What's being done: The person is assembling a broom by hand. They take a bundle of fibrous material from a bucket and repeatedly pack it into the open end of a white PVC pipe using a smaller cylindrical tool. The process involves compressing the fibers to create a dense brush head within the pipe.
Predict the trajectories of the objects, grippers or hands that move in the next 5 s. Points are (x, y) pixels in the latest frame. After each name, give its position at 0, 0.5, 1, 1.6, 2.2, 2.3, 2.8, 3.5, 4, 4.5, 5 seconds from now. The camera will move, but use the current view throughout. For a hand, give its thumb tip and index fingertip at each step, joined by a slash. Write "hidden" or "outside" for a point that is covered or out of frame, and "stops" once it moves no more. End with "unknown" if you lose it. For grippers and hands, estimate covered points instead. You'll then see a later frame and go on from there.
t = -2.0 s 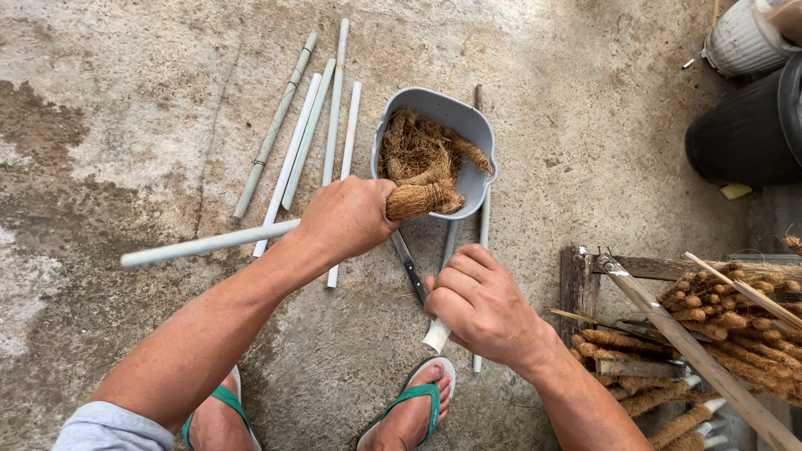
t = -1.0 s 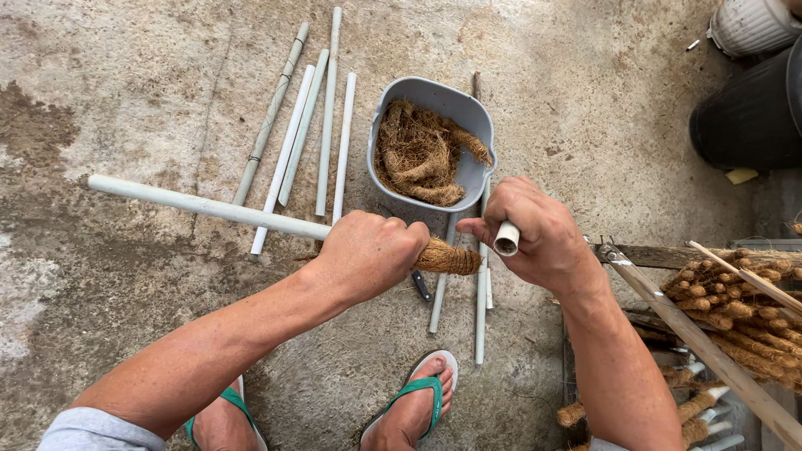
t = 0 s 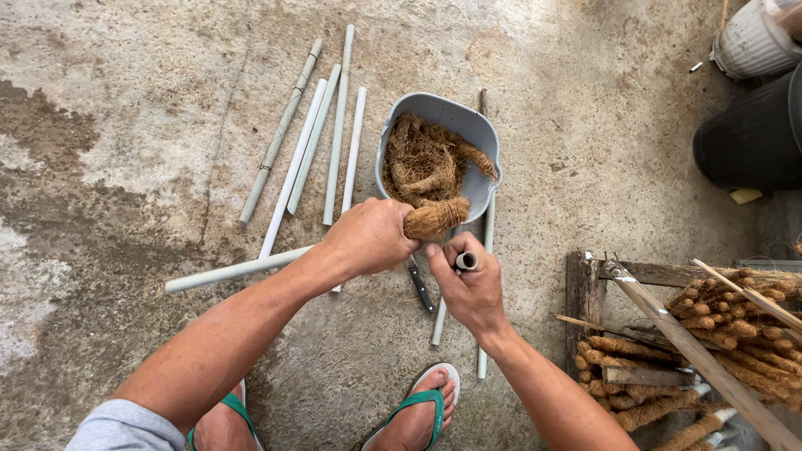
long gray PVC pipe wrapped with brown coir fiber: (311, 253) (293, 234) (279, 234) (312, 241) (325, 241) (318, 250) (297, 239) (285, 241) (309, 246) (316, 242) (299, 239)
short white PVC tube tool: (465, 264) (442, 304) (436, 325) (526, 235) (475, 252) (467, 262) (445, 295) (467, 285) (509, 211) (472, 257) (439, 298)
left hand: (420, 243)/(411, 240) (402, 215)/(388, 215) (385, 219)/(383, 227) (430, 261)/(417, 262) (431, 236)/(419, 230) (428, 232)/(414, 231) (400, 214)/(391, 221) (393, 233)/(388, 241) (418, 259)/(410, 265) (423, 238)/(409, 244) (396, 223)/(386, 220)
right hand: (432, 250)/(451, 269) (415, 289)/(436, 299) (429, 295)/(441, 297) (476, 226)/(517, 231) (447, 246)/(457, 263) (439, 251)/(450, 269) (418, 276)/(439, 290) (447, 252)/(464, 258) (466, 206)/(504, 207) (444, 240)/(460, 257) (411, 287)/(433, 297)

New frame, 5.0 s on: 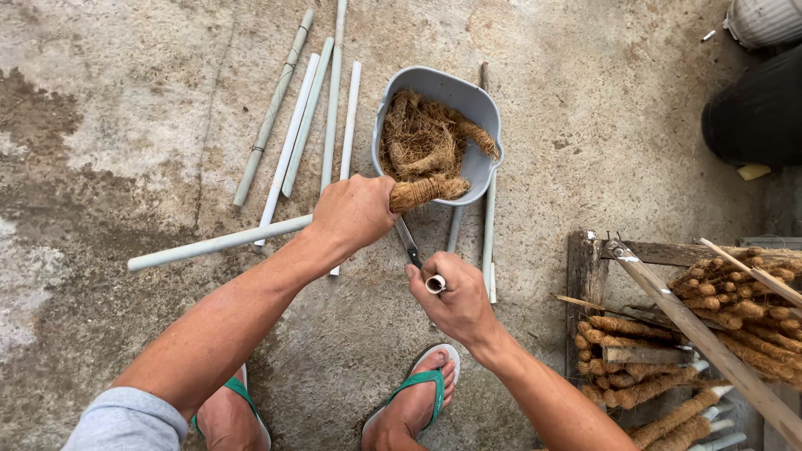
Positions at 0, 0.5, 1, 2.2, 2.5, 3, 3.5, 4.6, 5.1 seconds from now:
long gray PVC pipe wrapped with brown coir fiber: (294, 224) (277, 220) (302, 228) (375, 180) (392, 188) (404, 202) (409, 207) stops
short white PVC tube tool: (439, 283) (450, 302) (505, 210) (462, 234) (459, 220) (463, 223) (464, 232) (473, 238) (470, 242)
left hand: (394, 207)/(384, 204) (386, 204)/(380, 216) (411, 237)/(405, 244) (408, 170)/(398, 177) (426, 192)/(405, 193) (408, 268)/(415, 144) (389, 204)/(428, 191) (431, 239)/(439, 180) (436, 234)/(435, 205)
right hand: (410, 273)/(432, 282) (439, 269)/(445, 267) (467, 198)/(498, 207) (419, 198)/(434, 190) (394, 211)/(398, 175) (405, 216)/(404, 196) (407, 221)/(406, 198) (416, 227)/(416, 207) (415, 225)/(416, 203)

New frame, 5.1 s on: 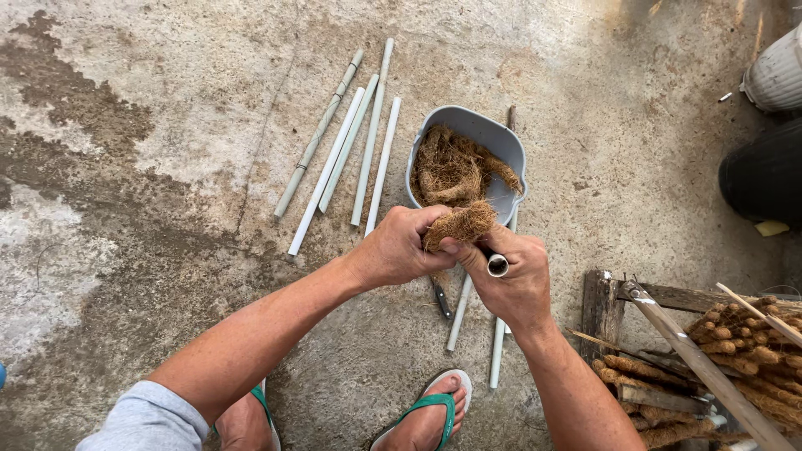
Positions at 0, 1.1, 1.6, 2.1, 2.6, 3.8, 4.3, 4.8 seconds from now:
long gray PVC pipe wrapped with brown coir fiber: (444, 232) (443, 219) (441, 221) (331, 236) (347, 252) (346, 246) (336, 249) (349, 262)
short white PVC tube tool: (496, 263) (531, 307) (497, 311) (462, 341) (528, 291) (483, 300) (466, 330) (518, 256)
left hand: (463, 255)/(463, 229) (468, 243)/(468, 232) (455, 241)/(443, 248) (421, 236)/(411, 233) (434, 271)/(429, 272) (438, 237)/(425, 234) (429, 249)/(416, 242) (436, 273)/(430, 273)
right hand: (446, 244)/(448, 224) (496, 262)/(511, 287) (469, 276)/(494, 299) (464, 329)/(472, 322) (492, 270)/(524, 281) (457, 286)/(470, 304) (472, 314)/(473, 307) (481, 251)/(509, 250)

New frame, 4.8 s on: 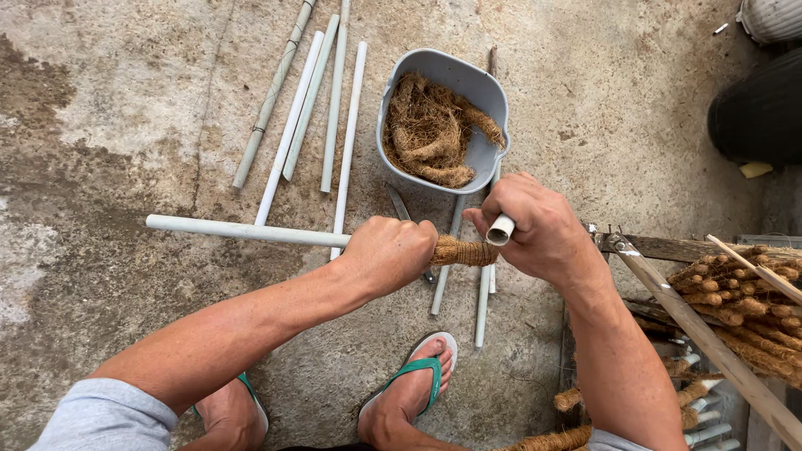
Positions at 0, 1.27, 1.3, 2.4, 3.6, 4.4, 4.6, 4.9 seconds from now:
long gray PVC pipe wrapped with brown coir fiber: (321, 238) (335, 238) (332, 237) (314, 232) (403, 194) (376, 174) (380, 162) (387, 158)
short white PVC tube tool: (504, 227) (478, 237) (473, 245) (492, 264) (467, 164) (431, 173) (431, 174) (424, 185)
left hand: (417, 244)/(410, 245) (437, 227)/(414, 224) (437, 223)/(414, 223) (422, 248)/(412, 248) (425, 214)/(409, 205) (383, 238)/(392, 129) (364, 180)/(385, 104) (371, 174)/(401, 127)
right hand: (464, 222)/(494, 221) (446, 233)/(458, 249) (442, 233)/(456, 255) (471, 263)/(486, 255) (440, 180)/(431, 171) (381, 186)/(386, 165) (379, 182)/(384, 164) (376, 182)/(381, 158)

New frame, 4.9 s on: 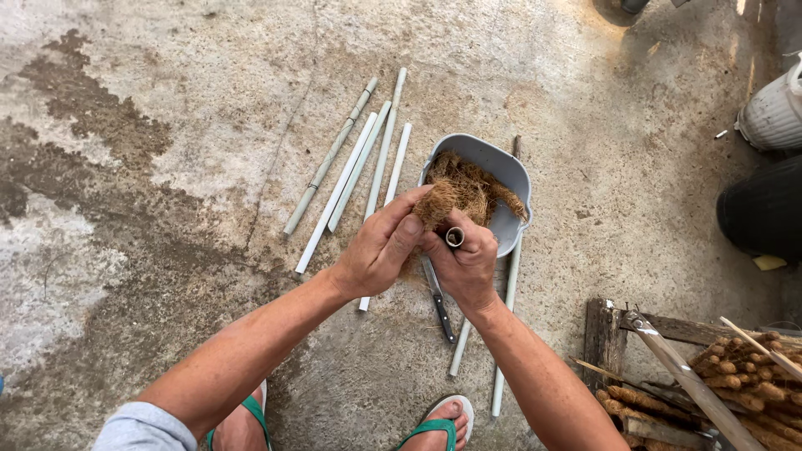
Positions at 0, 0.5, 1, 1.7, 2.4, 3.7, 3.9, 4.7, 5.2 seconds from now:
long gray PVC pipe wrapped with brown coir fiber: (426, 213) (405, 228) (403, 228) (406, 230) (400, 223) (414, 233) (399, 233) (351, 254) (351, 263)
short white PVC tube tool: (455, 237) (441, 252) (439, 259) (461, 262) (456, 265) (496, 274) (486, 298) (500, 326) (504, 350)
left hand: (414, 224)/(438, 189) (418, 247)/(423, 216) (422, 248)/(427, 230) (432, 244)/(427, 224) (433, 235)/(434, 224) (442, 247)/(433, 249) (435, 238)/(430, 237) (451, 275)/(444, 274) (449, 284)/(440, 279)
right hand: (416, 232)/(420, 213) (402, 240)/(417, 222) (404, 255)/(420, 240) (439, 258)/(445, 258) (432, 250)/(447, 255) (468, 259)/(482, 268) (464, 279)/(482, 288) (489, 297)/(496, 294) (486, 313)/(500, 314)

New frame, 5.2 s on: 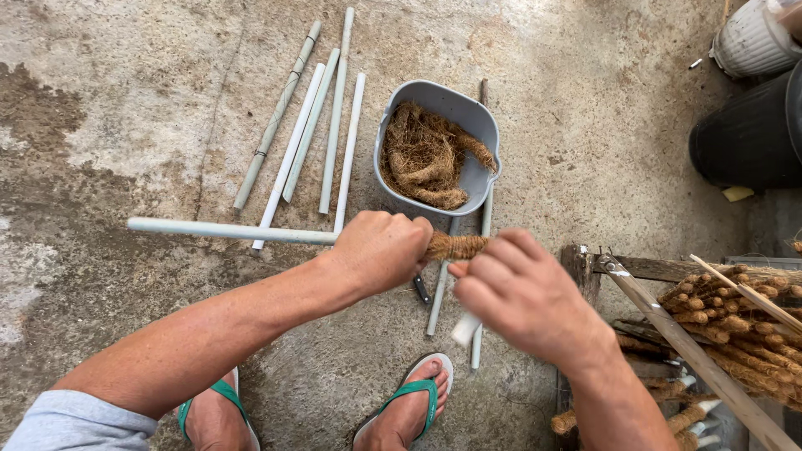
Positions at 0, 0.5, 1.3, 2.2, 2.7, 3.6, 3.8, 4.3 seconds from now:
long gray PVC pipe wrapped with brown coir fiber: (309, 237) (307, 234) (365, 246) (386, 219) (321, 249) (319, 247) (330, 247) (368, 252)
short white PVC tube tool: (472, 321) (504, 286) (504, 238) (465, 299) (430, 320) (485, 276) (501, 250) (500, 238)
left hand: (417, 252)/(408, 247) (417, 258)/(411, 258) (445, 276)/(426, 263) (414, 229)/(406, 232) (420, 252)/(408, 244) (413, 276)/(405, 264) (424, 278)/(411, 264) (436, 272)/(416, 269)
right hand: (453, 283)/(468, 283) (460, 275)/(498, 272) (468, 251)/(489, 252) (434, 277)/(458, 292) (429, 297)/(443, 295) (442, 269)/(477, 263) (456, 261)/(490, 249) (462, 249)/(483, 253)

